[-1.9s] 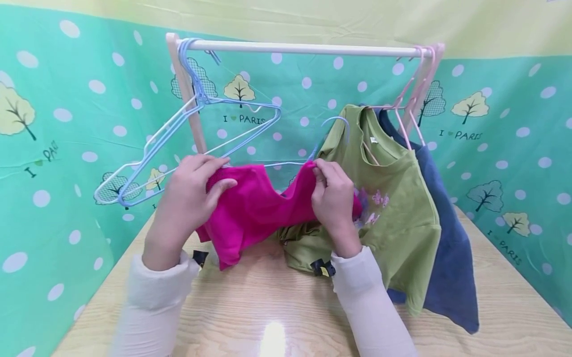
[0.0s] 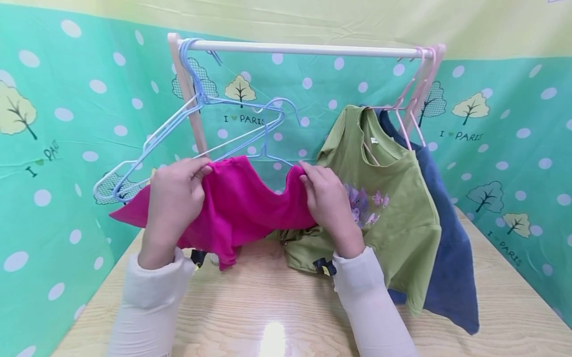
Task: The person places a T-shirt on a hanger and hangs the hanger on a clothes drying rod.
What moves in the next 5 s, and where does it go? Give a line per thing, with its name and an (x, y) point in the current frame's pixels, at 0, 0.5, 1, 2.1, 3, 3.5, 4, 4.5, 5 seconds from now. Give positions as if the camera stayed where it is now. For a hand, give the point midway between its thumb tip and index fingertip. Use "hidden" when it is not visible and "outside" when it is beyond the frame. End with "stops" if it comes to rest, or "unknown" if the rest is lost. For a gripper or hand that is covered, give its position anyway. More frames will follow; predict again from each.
magenta T-shirt: (240, 204) (242, 201) (243, 199) (257, 207) (253, 206) (248, 202) (262, 211) (258, 212) (263, 215)
light blue wire hanger: (264, 158) (259, 153) (258, 152) (290, 167) (306, 160) (315, 156) (300, 163) stops
left hand: (206, 164) (199, 160) (197, 160) (232, 175) (192, 186) (177, 179) (220, 178) (214, 182) (230, 184)
right hand: (297, 169) (308, 174) (310, 173) (300, 172) (317, 164) (327, 163) (311, 166) stops

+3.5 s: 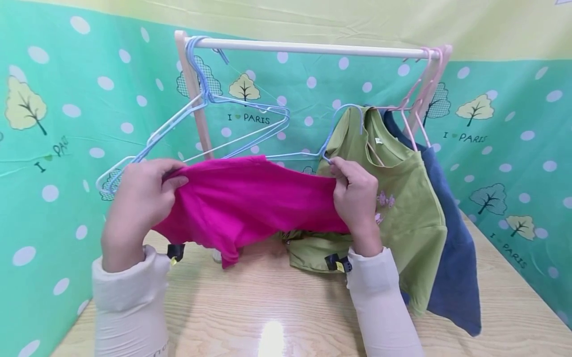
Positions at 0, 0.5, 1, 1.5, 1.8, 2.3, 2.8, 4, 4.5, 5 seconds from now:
magenta T-shirt: (252, 200) (266, 209) (262, 210) (267, 214) (268, 215) (268, 213) (268, 214) (266, 219) (262, 218) (269, 213)
light blue wire hanger: (320, 156) (305, 162) (304, 163) (302, 164) (302, 166) (304, 166) (305, 166) (304, 172) (291, 160) (297, 134)
left hand: (182, 176) (225, 176) (219, 180) (234, 182) (234, 184) (233, 181) (234, 181) (237, 190) (228, 189) (228, 192)
right hand: (332, 162) (315, 165) (314, 167) (314, 168) (313, 169) (315, 165) (300, 174) (292, 168) (277, 156) (285, 134)

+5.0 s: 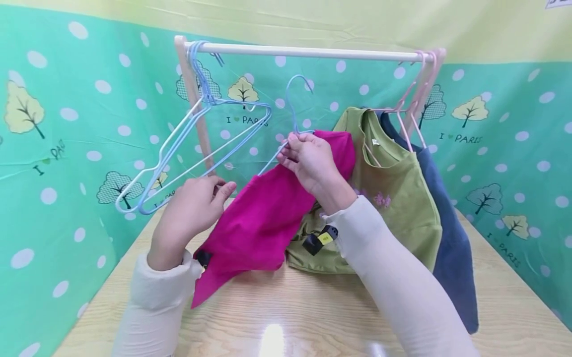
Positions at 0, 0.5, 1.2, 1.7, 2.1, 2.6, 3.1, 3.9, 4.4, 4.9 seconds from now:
magenta T-shirt: (268, 214) (277, 205) (292, 203) (305, 198) (338, 193) (356, 193) (370, 197) (370, 205) (372, 208) (364, 208)
light blue wire hanger: (295, 136) (298, 118) (316, 109) (342, 106) (367, 91) (384, 90) (398, 90) (407, 90) (413, 93) (414, 94)
left hand: (227, 193) (221, 208) (214, 178) (214, 180) stops
right hand: (283, 136) (290, 119) (308, 112) (334, 107) (365, 103) (395, 109) (414, 102) (408, 114) (401, 125) (404, 117)

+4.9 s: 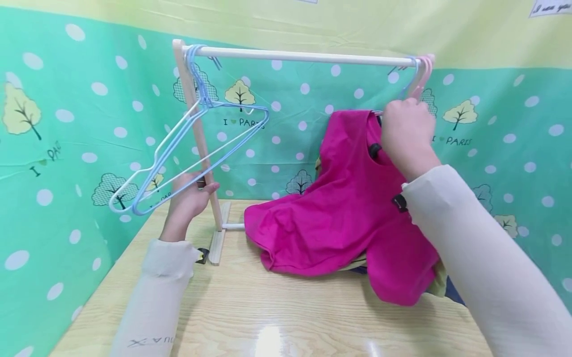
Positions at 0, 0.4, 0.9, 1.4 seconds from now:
light blue wire hanger: (405, 98) (398, 108) (394, 115) (394, 115)
right hand: (396, 121) (382, 127) (336, 148) (306, 180)

